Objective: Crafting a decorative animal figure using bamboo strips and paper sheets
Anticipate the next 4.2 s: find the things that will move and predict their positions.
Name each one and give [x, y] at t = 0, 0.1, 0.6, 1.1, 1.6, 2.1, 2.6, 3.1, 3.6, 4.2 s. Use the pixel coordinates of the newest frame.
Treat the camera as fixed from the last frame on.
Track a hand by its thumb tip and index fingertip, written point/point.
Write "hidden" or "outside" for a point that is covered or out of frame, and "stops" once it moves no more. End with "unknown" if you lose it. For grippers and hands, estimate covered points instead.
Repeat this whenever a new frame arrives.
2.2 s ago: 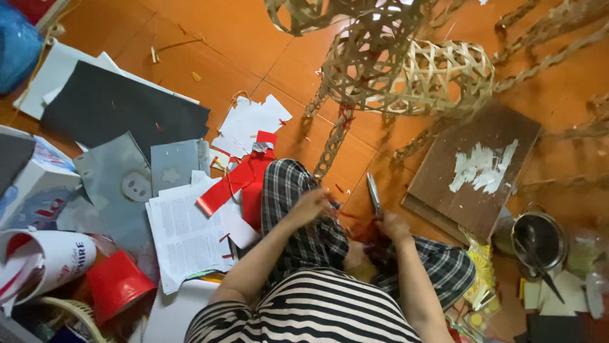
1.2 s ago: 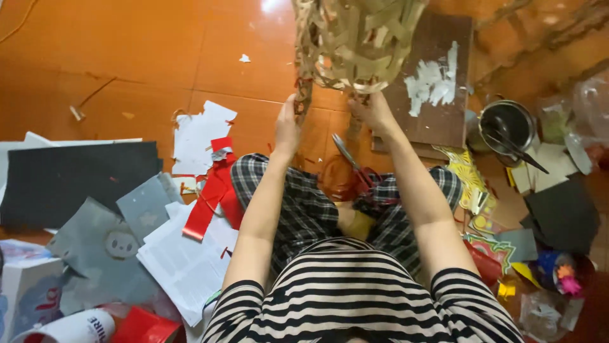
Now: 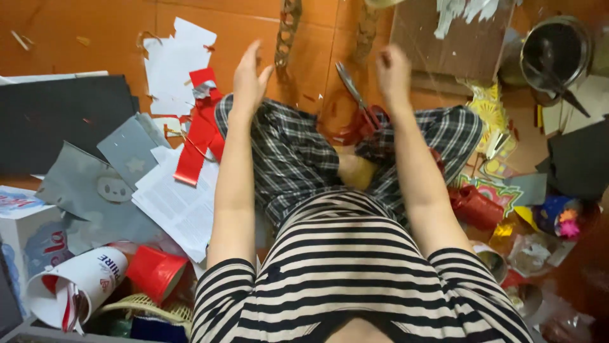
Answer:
woven bamboo animal frame: [328, 14] [328, 14] [328, 14] [328, 14] outside outside outside outside outside outside
thin red ribbon: [338, 119] [338, 119] [332, 115] [340, 112] [338, 12] [344, 4] outside outside outside [355, 29]
left hand: [271, 70]/[259, 42] [274, 88]/[275, 81] [328, 116]/[331, 89] [327, 98]/[330, 94] [305, 6]/outside [317, 8]/outside outside outside outside outside
right hand: [378, 59]/[380, 54] [352, 92]/[351, 88] [331, 115]/[334, 105] [350, 84]/[351, 82] [353, 24]/[356, 17] [366, 8]/[365, 3] outside outside outside outside

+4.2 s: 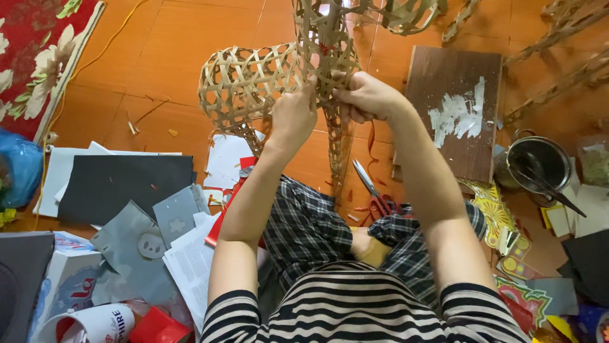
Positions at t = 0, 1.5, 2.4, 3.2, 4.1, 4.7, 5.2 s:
woven bamboo animal frame: [285, 81] [292, 83] [271, 88] [415, 78] [381, 94] [309, 90] [285, 85]
thin red ribbon: [371, 138] [363, 134] [338, 104] [335, 172] [320, 165] [344, 116] [388, 132]
left hand: [313, 96]/[318, 78] [303, 93]/[303, 96] [318, 104]/[323, 106] [331, 113]/[330, 119] [323, 118]/[322, 125] [332, 110]/[336, 108] [328, 99]/[331, 96]
right hand: [333, 91]/[326, 92] [340, 92]/[328, 70] [341, 136]/[331, 116] [344, 111]/[335, 109] [331, 125]/[329, 112] [339, 129]/[343, 141] [337, 104]/[331, 103]

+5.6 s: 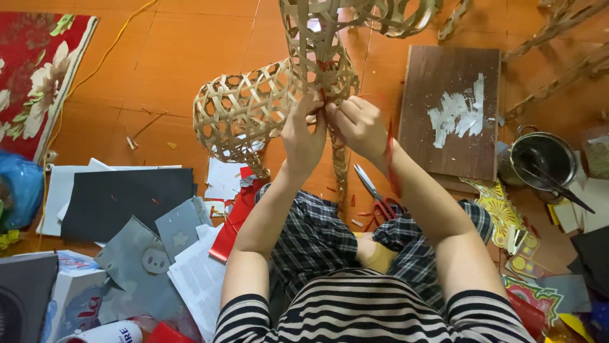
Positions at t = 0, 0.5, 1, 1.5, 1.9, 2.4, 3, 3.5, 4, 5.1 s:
woven bamboo animal frame: [281, 97] [282, 99] [286, 92] [272, 104] [281, 100] [283, 71] [282, 71] [289, 81] [280, 90] [347, 103]
red-handled scissors: [375, 195] [375, 195] [374, 191] [372, 186] [383, 191] [348, 136] [383, 138] [438, 103] [367, 237] [495, 284]
thin red ribbon: [390, 148] [420, 185] [390, 181] [335, 179] [340, 174] [327, 173] [334, 176] [343, 185] [336, 196] hidden
left hand: [325, 105]/[312, 91] [323, 107]/[324, 108] [329, 118]/[326, 113] [321, 109]/[322, 105] [320, 112]/[318, 107] [306, 102]/[309, 100] [305, 106]/[308, 96] [313, 118]/[316, 107] [319, 168]/[322, 171] [308, 121]/[302, 97]
right hand: [325, 103]/[331, 112] [333, 108]/[329, 104] [343, 111]/[350, 120] [377, 191]/[378, 186] [380, 202]/[379, 192] [361, 159]/[360, 159] [375, 135]/[373, 125] [416, 100]/[412, 108] [375, 250]/[373, 239] [380, 164]/[389, 138]

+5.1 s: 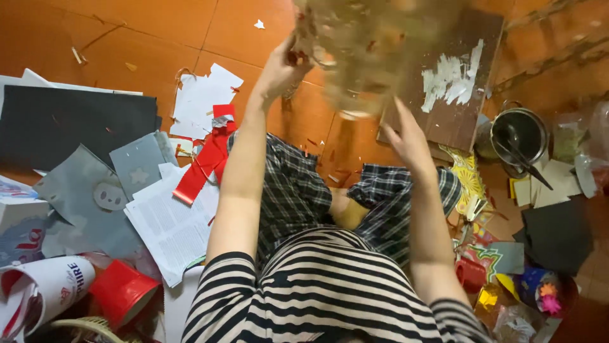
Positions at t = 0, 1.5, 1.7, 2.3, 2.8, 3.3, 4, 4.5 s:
woven bamboo animal frame: [366, 48] [369, 34] [369, 34] [369, 34] [369, 34] [369, 34] outside outside
left hand: [310, 64]/[308, 31] [291, 130]/[289, 118] [297, 132]/[295, 129] [320, 157]/[316, 160] [336, 170]/[330, 172] [344, 168]/[336, 162] outside outside
right hand: [382, 127]/[396, 98] [377, 146]/[386, 139] [363, 168]/[366, 164] [348, 171]/[352, 169] [332, 166]/[344, 171] [341, 169]/[347, 165] outside outside

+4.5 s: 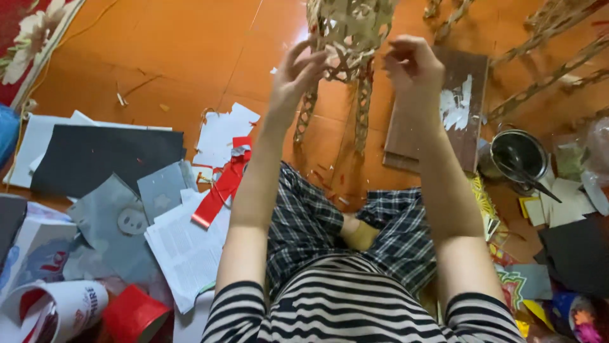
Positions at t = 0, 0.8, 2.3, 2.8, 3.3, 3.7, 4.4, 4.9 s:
woven bamboo animal frame: [347, 40] [343, 39] [338, 33] [338, 33] [338, 33] [346, 79] [360, 102] [325, 87]
left hand: [316, 65]/[312, 39] [312, 108]/[308, 82] [278, 252]/[266, 240] [276, 251]/[266, 238] [252, 230]/[247, 215] [302, 178]/[294, 160] [310, 161]/[303, 135] [292, 156]/[292, 130]
right hand: [384, 57]/[390, 42] [394, 0]/outside unknown

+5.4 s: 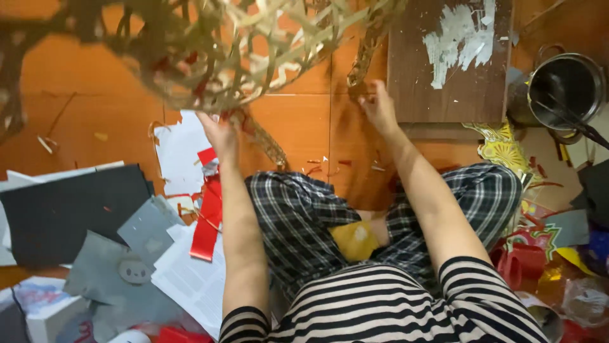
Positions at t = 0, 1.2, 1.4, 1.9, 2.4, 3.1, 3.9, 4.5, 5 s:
woven bamboo animal frame: [257, 43] [256, 64] [273, 50] [289, 16] [284, 12] [290, 24] [298, 36] [293, 42] [293, 51]
left hand: [231, 100]/[196, 91] [254, 181]/[241, 161] [277, 163]/[265, 147] [269, 144]/[250, 128] [245, 146]/[210, 130] [186, 54]/[189, 35] [169, 56]/[176, 38] [169, 76]/[181, 59] [257, 134]/[248, 120]
right hand: [357, 96]/[365, 78] [356, 92]/[372, 54] [359, 85]/[365, 74] [355, 103]/[372, 76] [367, 52]/[368, 46] [357, 49]/[357, 44] [357, 25]/[357, 25] [406, 82]/[393, 68] [371, 77]/[375, 56]

